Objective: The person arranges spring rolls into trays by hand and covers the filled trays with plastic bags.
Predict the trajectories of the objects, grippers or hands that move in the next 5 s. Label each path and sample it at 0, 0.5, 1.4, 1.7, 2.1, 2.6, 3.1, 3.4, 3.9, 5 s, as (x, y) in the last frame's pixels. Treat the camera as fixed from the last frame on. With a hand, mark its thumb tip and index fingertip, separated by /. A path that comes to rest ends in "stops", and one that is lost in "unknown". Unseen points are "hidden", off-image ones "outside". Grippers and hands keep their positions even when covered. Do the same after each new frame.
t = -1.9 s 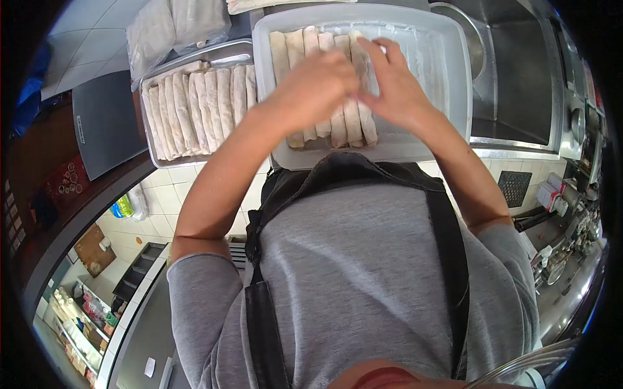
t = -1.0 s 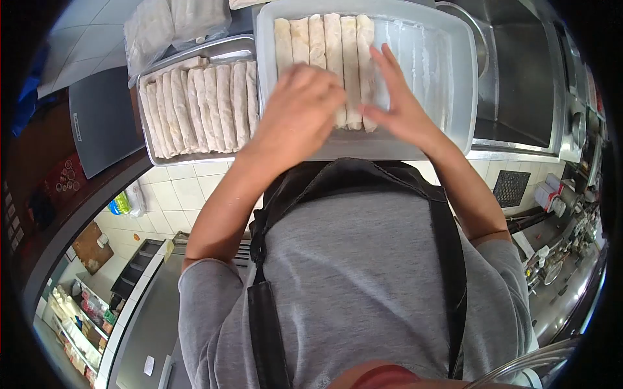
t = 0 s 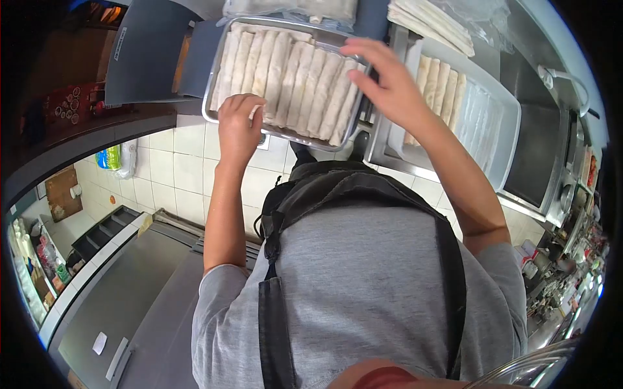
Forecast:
bunch of three spring rolls: (277, 78) (277, 78) (276, 80) (274, 79) (266, 76) (259, 67) (298, 77) (453, 113) (474, 130) (469, 121)
left hand: (258, 108)/(262, 101) (214, 109)/(216, 102) (266, 37)/(261, 32) (261, 36)/(262, 28) (247, 33)/(250, 22) (250, 67)/(259, 39) (301, 96)/(317, 78) (486, 138)/(484, 122) (498, 127)/(492, 128) (461, 168)/(474, 163)
right hand: (351, 75)/(346, 49) (267, 41)/(270, 31) (266, 40)/(273, 35) (259, 41)/(271, 33) (259, 44)/(265, 34) (241, 52)/(247, 34) (271, 45)/(285, 23) (506, 54)/(486, 45) (497, 98)/(481, 95) (483, 114)/(488, 100)

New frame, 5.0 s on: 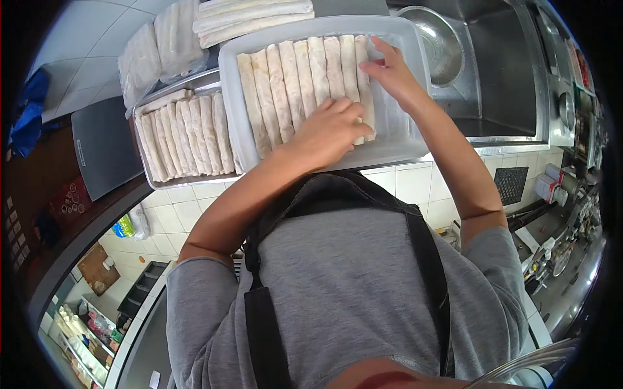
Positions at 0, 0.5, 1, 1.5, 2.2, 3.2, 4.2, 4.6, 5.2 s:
bunch of three spring rolls: (349, 83) (333, 81) (339, 89) stops
pair of spring rolls: (165, 142) (165, 142) (165, 142) (158, 121) (150, 127) (218, 111) (379, 103) (378, 95) (376, 89)
left hand: (349, 147)/(367, 133) (319, 152)/(329, 135) (155, 167)/(145, 159) (157, 137)/(141, 138) (151, 145)/(138, 139) (206, 148)/(216, 113) (381, 57)/(401, 57) (384, 50)/(389, 52) (247, 49)/(269, 36)
right hand: (356, 65)/(371, 42) (320, 101)/(314, 59) (231, 83)/(215, 41) (146, 135)/(157, 119) (135, 145)/(141, 133) (181, 91)/(201, 64) (371, 90)/(389, 64) (376, 123)/(389, 88) (345, 66)/(368, 33)

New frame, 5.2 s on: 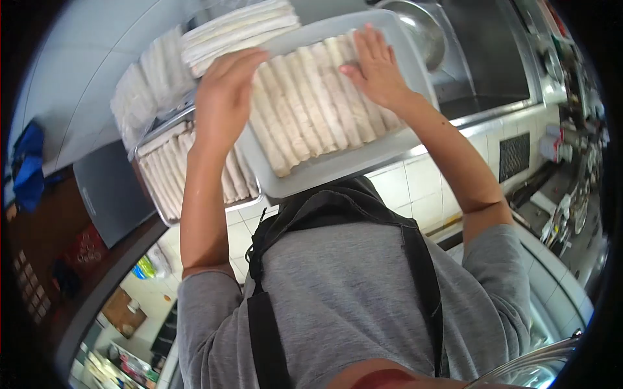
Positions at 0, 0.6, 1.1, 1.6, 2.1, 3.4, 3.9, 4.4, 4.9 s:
single spring roll: (156, 187) (156, 187) (159, 187) (164, 182) (118, 246) (386, 73) (395, 72) stops
clear plastic bag: (229, 5) (229, 5) (229, 5) (229, 5) (229, 5) (229, 5) (229, 5) outside (501, 52)
left hand: (245, 70)/(266, 52) (152, 191)/(148, 182) (145, 165)/(140, 158) (155, 167)/(150, 158) (121, 255)/(109, 244) (367, 59)/(378, 42) (154, 158)/(151, 144) (165, 218)/(163, 210) (162, 193)/(161, 182)
right hand: (341, 70)/(356, 34) (329, 70)/(334, 39) (270, 162)/(260, 138) (273, 167)/(260, 150) (169, 247)/(131, 210) (367, 102)/(374, 62) (340, 55)/(340, 22) outside (495, 90)/(496, 92)

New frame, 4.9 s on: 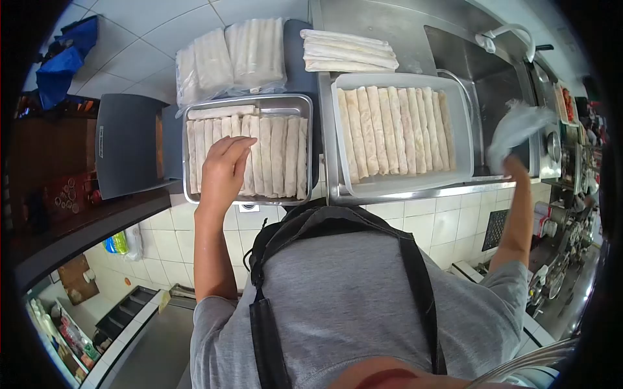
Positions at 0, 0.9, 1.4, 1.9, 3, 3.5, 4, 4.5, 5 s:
clear plastic bag: (516, 131) (504, 157) (514, 149) (573, 171) (446, 132) (411, 138) (382, 141) (402, 139) (397, 136)
left hand: (247, 151)/(253, 140) (474, 140)/(462, 141) (510, 99)/(507, 94) (548, 119)/(545, 114) (426, 89)/(429, 101) (339, 81)/(349, 89) (262, 112)/(270, 112) (320, 127)/(322, 102) (348, 100)/(343, 77)
right hand: (504, 161)/(503, 163) (491, 172)/(483, 159) (517, 183)/(513, 180) (543, 182)/(542, 181) (466, 118)/(470, 103) (481, 122)/(457, 108) (482, 117)/(478, 111) (477, 94)/(475, 96) (481, 87)/(478, 85)

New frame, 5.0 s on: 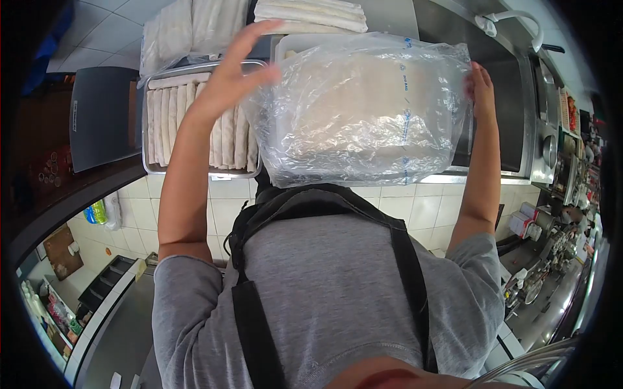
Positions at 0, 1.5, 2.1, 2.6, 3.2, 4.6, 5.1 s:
clear plastic bag: (362, 109) (347, 101) (354, 102) (353, 105) (353, 107) (343, 90) (347, 102)
left hand: (278, 62)/(278, 37) (303, 109)/(325, 71) (318, 115)/(336, 70) (319, 120)/(329, 81) (334, 81)/(334, 67) (298, 157)/(303, 153) (164, 145)/(166, 139)
right hand: (472, 65)/(469, 63) (398, 132)/(391, 77) (411, 134)/(399, 82) (382, 166)/(367, 151) (369, 93)/(359, 74) (320, 83)/(313, 67) (204, 149)/(196, 135)

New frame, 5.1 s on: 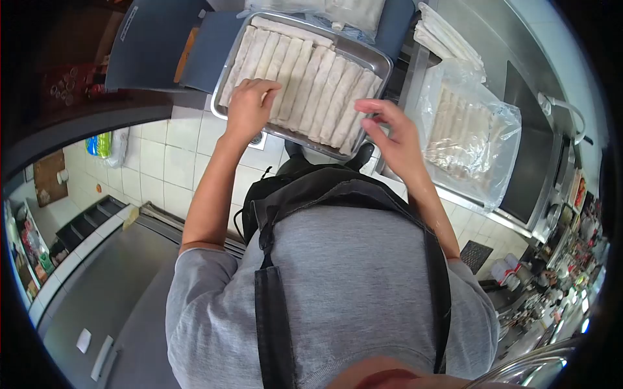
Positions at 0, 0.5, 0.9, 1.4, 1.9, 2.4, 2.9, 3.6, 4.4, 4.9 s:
pair of spring rolls: (317, 89) (312, 92) (315, 91) (320, 72) (314, 64) (314, 65) (312, 78) (340, 106) (492, 159) (487, 151)
left hand: (276, 91)/(281, 85) (320, 61)/(331, 50) (323, 57)/(333, 44) (317, 60)/(332, 39) (308, 70)/(317, 48) (321, 78)/(325, 67) (324, 97)/(326, 88) (367, 56)/(377, 52) (514, 140)/(512, 136) (500, 153)/(496, 121)
right hand: (365, 122)/(360, 104) (335, 74)/(342, 52) (328, 65)/(334, 48) (314, 70)/(321, 57) (307, 63)/(318, 51) (306, 64)/(318, 54) (298, 75)/(306, 54) (356, 160)/(345, 129) (503, 185)/(507, 170) (481, 198)/(481, 195)

